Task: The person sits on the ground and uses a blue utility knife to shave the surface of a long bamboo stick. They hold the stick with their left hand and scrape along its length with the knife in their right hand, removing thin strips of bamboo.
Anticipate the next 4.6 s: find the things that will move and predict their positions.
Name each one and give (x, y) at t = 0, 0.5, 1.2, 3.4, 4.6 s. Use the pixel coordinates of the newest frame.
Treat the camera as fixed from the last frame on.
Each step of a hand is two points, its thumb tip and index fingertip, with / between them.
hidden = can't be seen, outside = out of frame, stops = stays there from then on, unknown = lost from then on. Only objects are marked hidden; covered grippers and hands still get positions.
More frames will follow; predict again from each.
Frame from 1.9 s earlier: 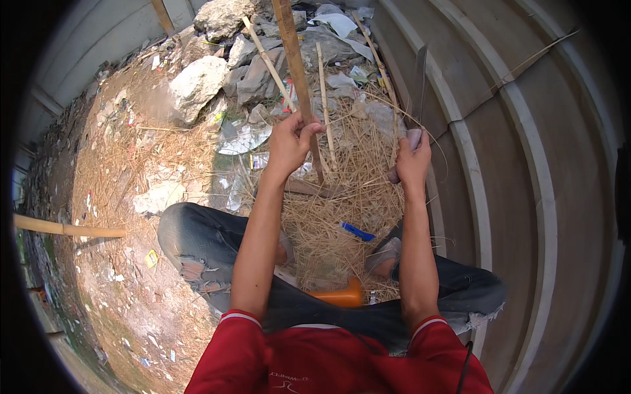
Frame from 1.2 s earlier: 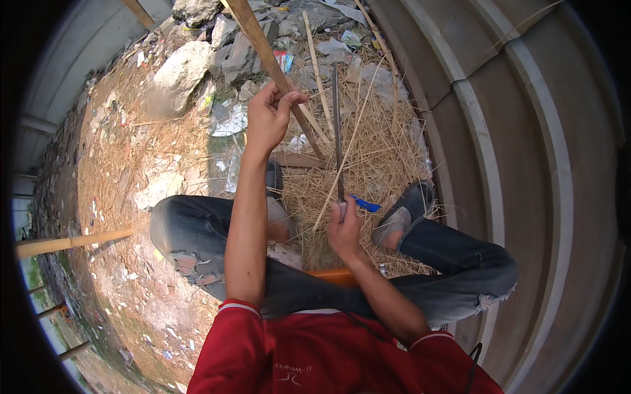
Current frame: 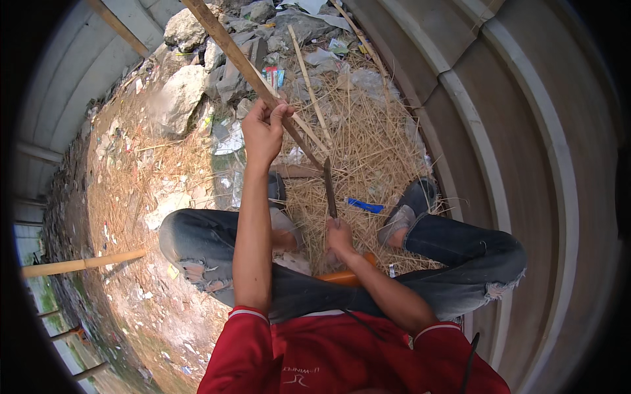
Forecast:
machete: (331, 205) (334, 205) (338, 187) (327, 201) (342, 183)
split bamboo strip: (258, 84) (253, 81) (203, 111) (221, 104) (215, 103)
left hand: (283, 105)/(284, 105) (283, 107)/(284, 106) (241, 129)/(261, 141) stops
right hand: (329, 217)/(330, 221) (329, 220)/(333, 223) (340, 210)/(347, 200) (329, 224)/(333, 225) (336, 206)/(336, 216)

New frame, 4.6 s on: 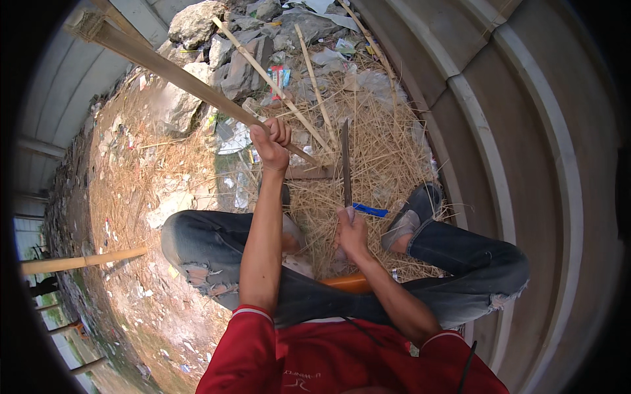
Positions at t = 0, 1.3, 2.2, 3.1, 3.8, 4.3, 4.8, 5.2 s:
machete: (348, 187) (337, 189) (345, 198) (353, 172) (339, 193) (346, 177) (339, 168) (362, 179)
split bamboo strip: (219, 101) (214, 116) (262, 81) (277, 80) (241, 95) (226, 109) (215, 120) (219, 121)
left hand: (248, 127)/(271, 141) (246, 135)/(275, 141) (285, 113)/(303, 128) (293, 109)/(306, 124) (262, 120)/(284, 127) (242, 126)/(267, 133) (229, 138)/(256, 138) (234, 132)/(258, 131)
right hand: (341, 210)/(340, 220) (335, 211)/(337, 225) (345, 216)/(347, 229) (341, 217)/(337, 222) (338, 219)/(332, 228) (343, 208)/(338, 222) (338, 211)/(335, 221) (354, 208)/(349, 221)

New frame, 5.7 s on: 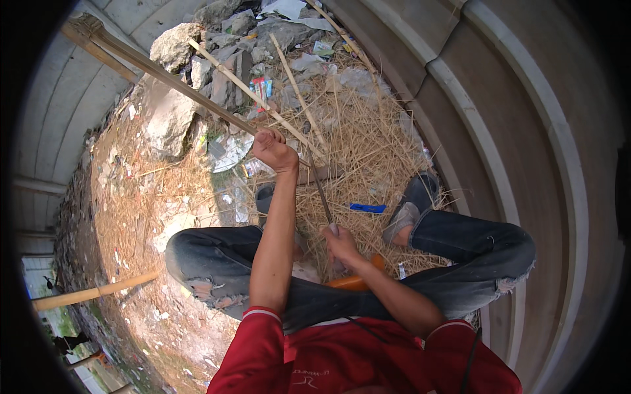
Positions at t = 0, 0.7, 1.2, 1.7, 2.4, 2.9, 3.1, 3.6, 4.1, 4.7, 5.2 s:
machete: (325, 207) (363, 137) (358, 141) (358, 140) (393, 136) (370, 168) (368, 163) (370, 111) (328, 203) (324, 211) (323, 203)
split bamboo strip: (222, 111) (240, 86) (242, 92) (234, 91) (223, 86) (216, 153) (200, 146) (190, 137) (218, 108) (223, 108) (197, 120)
left hand: (255, 135)/(272, 142) (267, 125)/(287, 134) (255, 130)/(280, 131) (250, 131)/(275, 128) (249, 130)/(274, 128) (255, 160)/(278, 160) (221, 164)/(251, 158) (243, 151)/(264, 152) (263, 135)/(281, 140) (261, 134)/(282, 138) (257, 130)/(256, 120)
right hand: (323, 226)/(327, 235) (366, 158)/(355, 182) (347, 171)/(348, 189) (336, 185)/(341, 190) (330, 202)/(336, 212) (347, 216)/(352, 219) (346, 219)/(351, 223) (336, 194)/(343, 204) (326, 229)/(327, 233) (327, 235)/(323, 244) (326, 238)/(323, 243)

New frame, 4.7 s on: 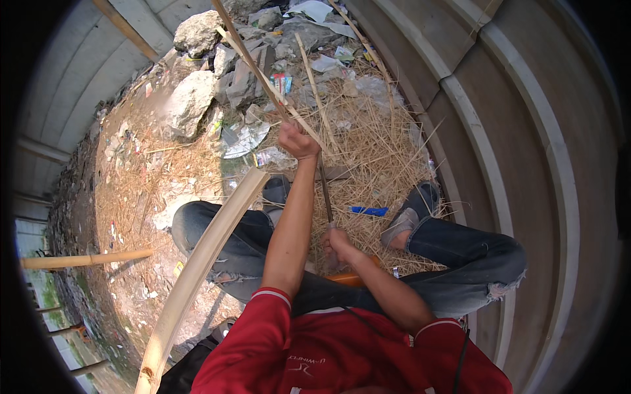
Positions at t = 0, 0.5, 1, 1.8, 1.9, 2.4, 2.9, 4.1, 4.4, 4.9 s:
machete: (328, 207) (328, 199) (326, 200) (330, 194) (332, 195) (332, 196) (326, 200) (325, 210) (329, 209) (332, 215)
split bamboo strip: (264, 84) (248, 87) (334, 95) stops
split bamboo strip: (182, 295) (182, 295) (182, 295) (136, 210) (141, 187) (132, 100) (237, 76) (233, 186) (233, 186) (238, 180)
left hand: (281, 123)/(299, 130) (278, 118)/(277, 110) (263, 162)/(257, 158) (182, 120)/(186, 111) (186, 99)/(190, 90) (197, 74)/(202, 67) (240, 91)/(226, 90) (205, 128)/(187, 156) (257, 159)/(247, 176) (258, 183)/(257, 189)
right hand: (328, 230)/(324, 239) (327, 233)/(323, 238) (331, 224)/(323, 239) (335, 218)/(325, 236) (336, 220)/(326, 235) (336, 222)/(328, 234) (333, 222)/(329, 237) (328, 226)/(326, 240) (333, 225)/(330, 240) (334, 230)/(333, 243)

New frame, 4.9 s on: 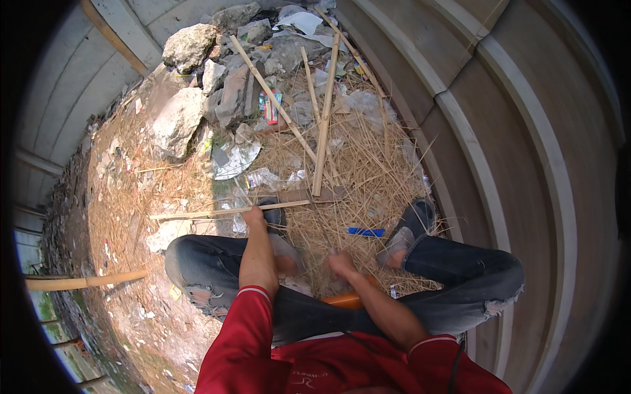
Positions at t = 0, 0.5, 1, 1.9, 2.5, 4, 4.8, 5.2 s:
machete: (327, 236) (329, 227) (321, 217) (291, 196) (333, 207) (358, 169) (339, 196) (377, 143)
split bamboo strip: (232, 211) (204, 145) (228, 338) (178, 176) (256, 170) (271, 152) (227, 226) (217, 187)
left hand: (251, 203)/(250, 208) (238, 140)/(255, 140) (215, 165)/(238, 162) (198, 165)/(223, 167) (252, 153)/(277, 158) (278, 156)/(296, 163) (260, 162)/(279, 167) (238, 162)/(262, 165)
right hand: (329, 252)/(328, 264) (333, 245)/(333, 256) (322, 243)/(325, 246) (296, 209)/(300, 219) (329, 234)/(335, 238) (326, 237)/(325, 243) (326, 239)/(324, 245) (334, 231)/(343, 234)

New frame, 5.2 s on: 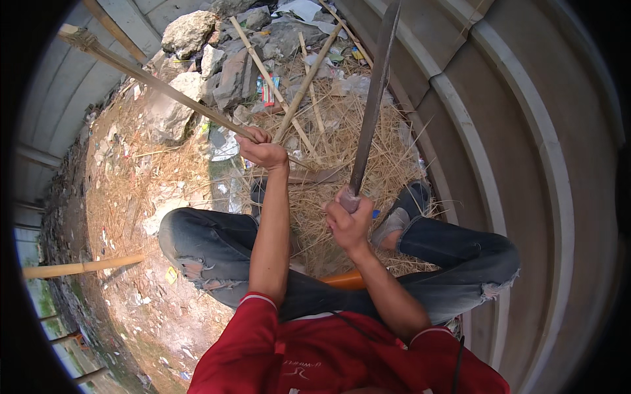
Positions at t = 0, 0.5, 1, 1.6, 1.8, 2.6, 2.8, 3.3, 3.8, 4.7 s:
machete: (370, 118) (331, 163) (321, 163) (334, 151) (328, 206) (321, 198) (324, 173) (364, 176) (365, 173) (330, 171)
split bamboo strip: (209, 113) (222, 99) (205, 110) (210, 106) (219, 99) (210, 107) (183, 127) (181, 164) (186, 158) (194, 147)
left hand: (233, 135)/(257, 139) (246, 132)/(268, 139) (233, 134)/(255, 144) (234, 127)/(256, 144) (242, 123)/(262, 141) (231, 135)/(258, 146) (215, 143)/(242, 150) (143, 181)/(184, 169) unknown
right hand: (327, 204)/(336, 208) (322, 210)/(323, 217) (318, 204)/(319, 214) (322, 200)/(321, 208) (325, 223)/(327, 226) (323, 228)/(327, 231) (330, 212)/(334, 209) (360, 199)/(363, 199) (364, 198)/(365, 197) (339, 211)/(337, 208)

